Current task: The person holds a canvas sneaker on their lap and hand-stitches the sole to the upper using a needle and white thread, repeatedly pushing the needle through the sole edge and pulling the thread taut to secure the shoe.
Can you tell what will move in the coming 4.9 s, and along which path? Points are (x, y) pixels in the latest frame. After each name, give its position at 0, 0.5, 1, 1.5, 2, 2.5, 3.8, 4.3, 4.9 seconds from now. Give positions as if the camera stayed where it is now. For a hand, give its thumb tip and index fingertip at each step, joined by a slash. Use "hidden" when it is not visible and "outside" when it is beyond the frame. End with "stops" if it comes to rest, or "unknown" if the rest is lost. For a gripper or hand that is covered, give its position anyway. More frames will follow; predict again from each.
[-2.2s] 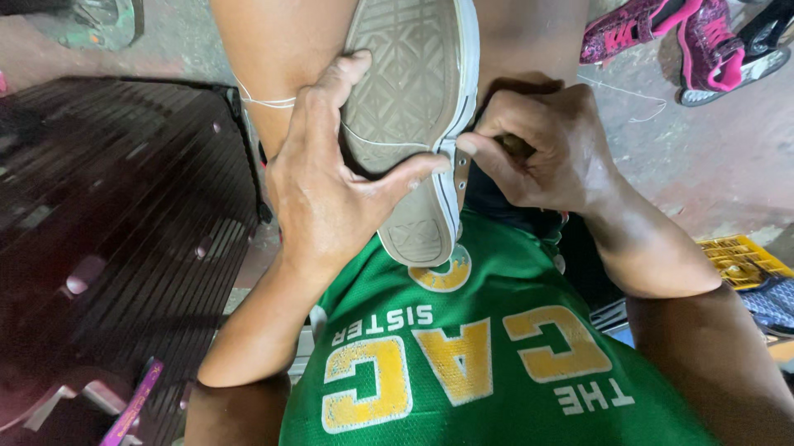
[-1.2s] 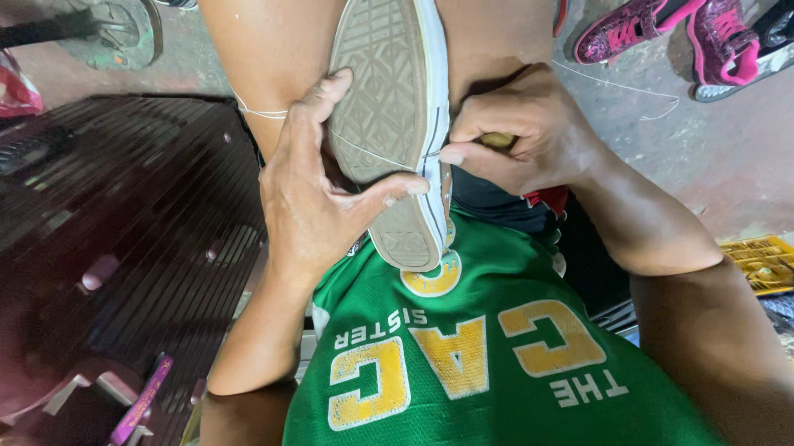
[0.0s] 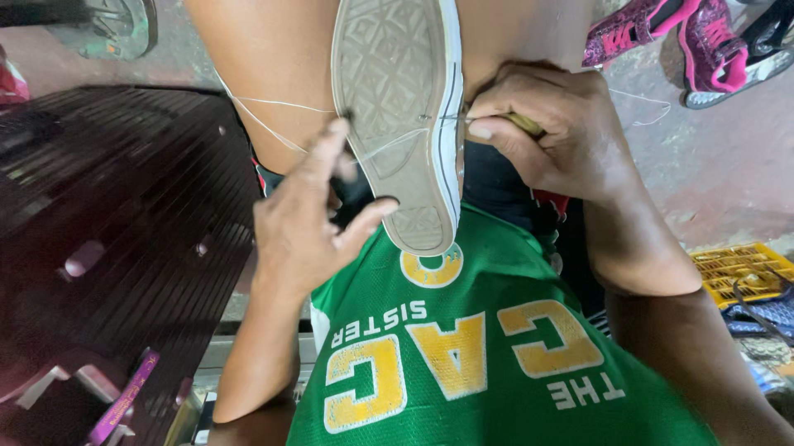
stitching awl: (506, 120) (494, 127) (441, 128) (440, 130) (458, 118) (556, 117) (562, 153) hidden hidden
white thread: (382, 146) (367, 155) (401, 131) (398, 136) (418, 136) (440, 130) (456, 152) (474, 107) (435, 129)
left hand: (376, 208)/(329, 143) (286, 147)/(295, 171) (387, 135)/(390, 117) (382, 143)/(373, 120) (396, 144)/(390, 126) (439, 160)/(371, 106) (446, 174)/(457, 66) (453, 175)/(426, 63) (450, 176)/(405, 49)
right hand: (474, 121)/(483, 123) (453, 121)/(467, 122) (447, 130)/(455, 123) (457, 141)/(462, 136) (431, 135)/(485, 134) (516, 104)/(573, 113) (492, 159)/(500, 155) unknown

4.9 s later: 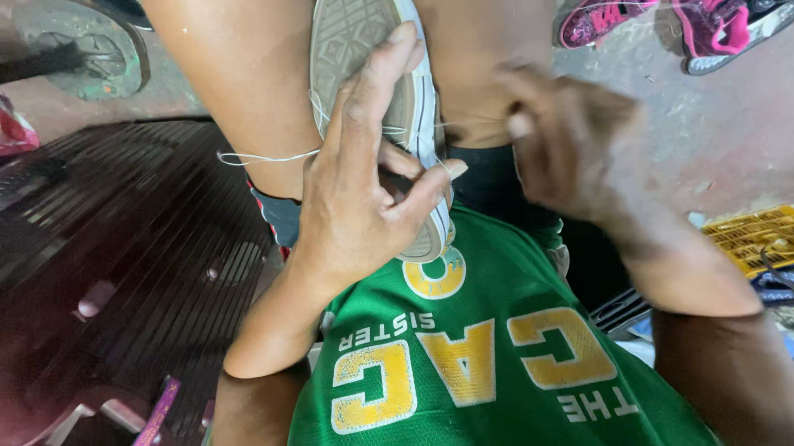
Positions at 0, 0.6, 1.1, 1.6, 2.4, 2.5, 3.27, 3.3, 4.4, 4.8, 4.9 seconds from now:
stitching awl: hidden (480, 142) (466, 140) (461, 144) (467, 132) (470, 136) (582, 48) (576, 49) (426, 126) stops
white thread: (428, 128) (385, 150) (384, 142) (355, 139) (364, 121) (365, 122) (453, 124) (454, 124) (375, 117) stops
left hand: (449, 173)/(386, 51) (334, 202)/(319, 198) (375, 169)/(317, 173) (161, 148)/(121, 152) (314, 108)/(291, 172) (311, 111)/(292, 172) (396, 143)/(320, 147) (397, 143)/(319, 147) (414, 148)/(355, 76) stops
right hand: (535, 105)/(530, 70) (432, 192)/(451, 95) (406, 166)/(421, 99) (403, 169)/(422, 98) (404, 191)/(444, 67) (413, 190)/(447, 96) (569, 76)/(544, 97) (555, 81)/(535, 101) (452, 140)/(435, 113) (461, 141)/(437, 113) (465, 145)/(442, 116)

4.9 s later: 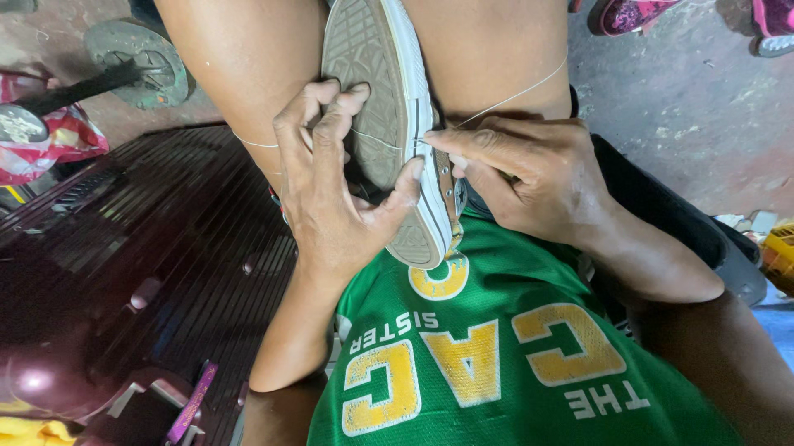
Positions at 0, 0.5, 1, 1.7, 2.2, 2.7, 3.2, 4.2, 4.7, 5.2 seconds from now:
stitching awl: (429, 142) (425, 136) (444, 122) (513, 120) (453, 122) (487, 117) (492, 114) (484, 123) (496, 110) (495, 112)
white thread: (378, 140) (378, 140) (378, 140) (378, 140) (378, 140) (378, 140) (378, 140) (378, 140) (378, 140) (357, 163)
left hand: (415, 165)/(355, 100) (405, 162)/(364, 104) (420, 156)/(362, 75) (405, 159)/(298, 85) (424, 150)/(336, 78) (423, 144)/(338, 82) (418, 158)/(336, 87) (373, 172)/(317, 141) (370, 197)/(299, 138) (306, 186)/(271, 165)
right hand: (468, 159)/(442, 134) (467, 152)/(438, 131) (480, 127)/(455, 115) (480, 125)/(470, 113) (488, 116)/(474, 115) (454, 118)/(463, 116) (443, 126)/(454, 120) (436, 127)/(460, 125) (459, 122)/(459, 112) (461, 119)/(467, 114)

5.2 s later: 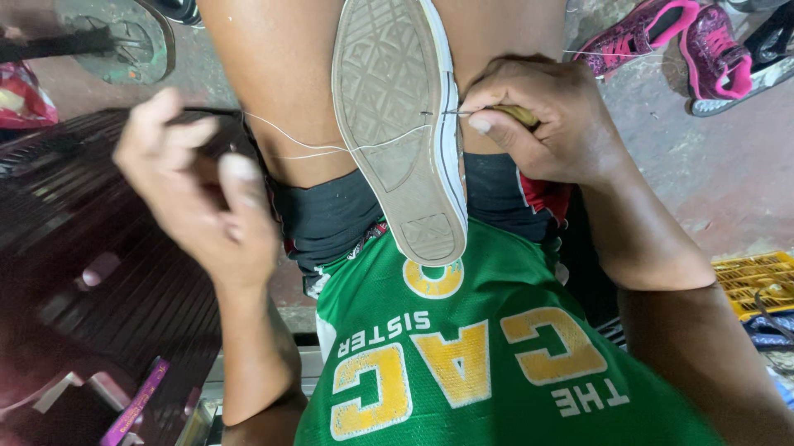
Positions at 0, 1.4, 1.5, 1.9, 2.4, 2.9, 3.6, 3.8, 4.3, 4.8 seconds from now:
brown canvas sneaker: (401, 121) (400, 118) (401, 117) (400, 119) (405, 115) (415, 107) (415, 106) (410, 116) (407, 117) (403, 119)
stitching awl: (504, 114) (448, 126) (449, 125) (472, 119) (562, 124) (484, 162) (486, 146) hidden hidden hidden
white thread: (366, 146) (409, 132) (412, 131) (421, 134) (453, 123) (488, 110) (448, 154) (489, 92) (499, 125) (421, 124)
left hand: (307, 166)/(271, 140) (391, 144)/(382, 119) (394, 143)/(385, 118) (427, 152)/(405, 123) (452, 161)/(398, 97) (450, 142)/(460, 121) (471, 161)/(480, 44) (475, 177)/(450, 58) (474, 175)/(434, 33) (410, 164)/(376, 71)
right hand: (470, 117)/(477, 113) (458, 130)/(468, 125) (449, 136)/(473, 125) (450, 135)/(516, 130) (524, 116)/(582, 128) (476, 178)/(508, 135) (454, 149)/(460, 134) (577, 71)/(581, 70) (765, 63)/(770, 44) (502, 125)/(494, 80)

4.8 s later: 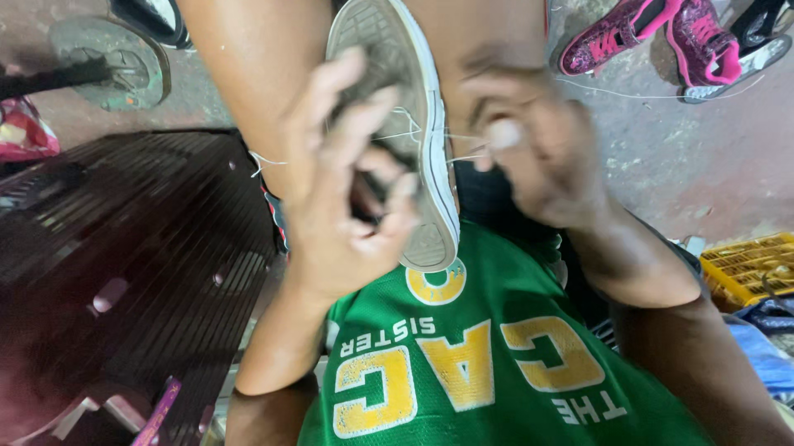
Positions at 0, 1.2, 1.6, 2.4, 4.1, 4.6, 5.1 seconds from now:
stitching awl: hidden (469, 153) (475, 152) (473, 138) (541, 210) (599, 242) (566, 229)
white thread: (416, 131) (332, 161) (358, 126) (363, 121) (441, 194) (482, 210) (493, 208)
left hand: (407, 172)/(367, 86) (141, 187)/(111, 244) (325, 164)/(261, 114) (303, 93)/(287, 152) unknown
right hand: (494, 128)/(484, 84) (408, 159)/(427, 124) (426, 192)/(464, 76) (412, 187)/(460, 123) (520, 225)/(491, 228) (582, 261)/(544, 247) (698, 224)/(656, 197)

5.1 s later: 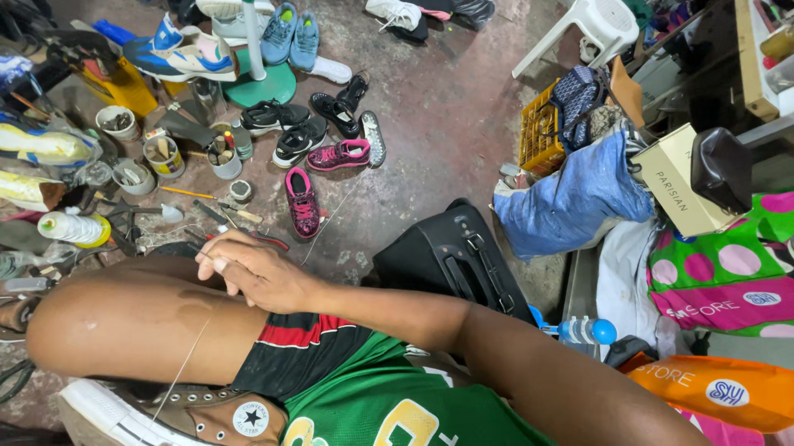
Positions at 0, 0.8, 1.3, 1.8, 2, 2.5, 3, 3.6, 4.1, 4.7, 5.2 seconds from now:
brown canvas sneaker: hidden (63, 435) (55, 440) (43, 445) (38, 445) outside (40, 438) (44, 435) (42, 436) (45, 436) (90, 434)
stitching awl: (185, 335) (135, 370) (92, 407) (77, 411) (55, 416) (89, 397) (103, 355) (99, 361) (104, 357) (98, 366) (118, 352)
white thread: (184, 365) (91, 430) (91, 430) (91, 430) (91, 430) (91, 430) (91, 430) (91, 430) (91, 430) (91, 430) outside
right hand: (217, 265)/(204, 277) (119, 385)/(88, 395) (121, 388)/(77, 401) (110, 384)/(67, 402) (82, 392)/(53, 405) (104, 377)/(85, 389) (94, 374)/(76, 383) (91, 383)/(88, 377) (101, 381)/(99, 371) (88, 394)/(92, 373) (116, 372)/(106, 373)

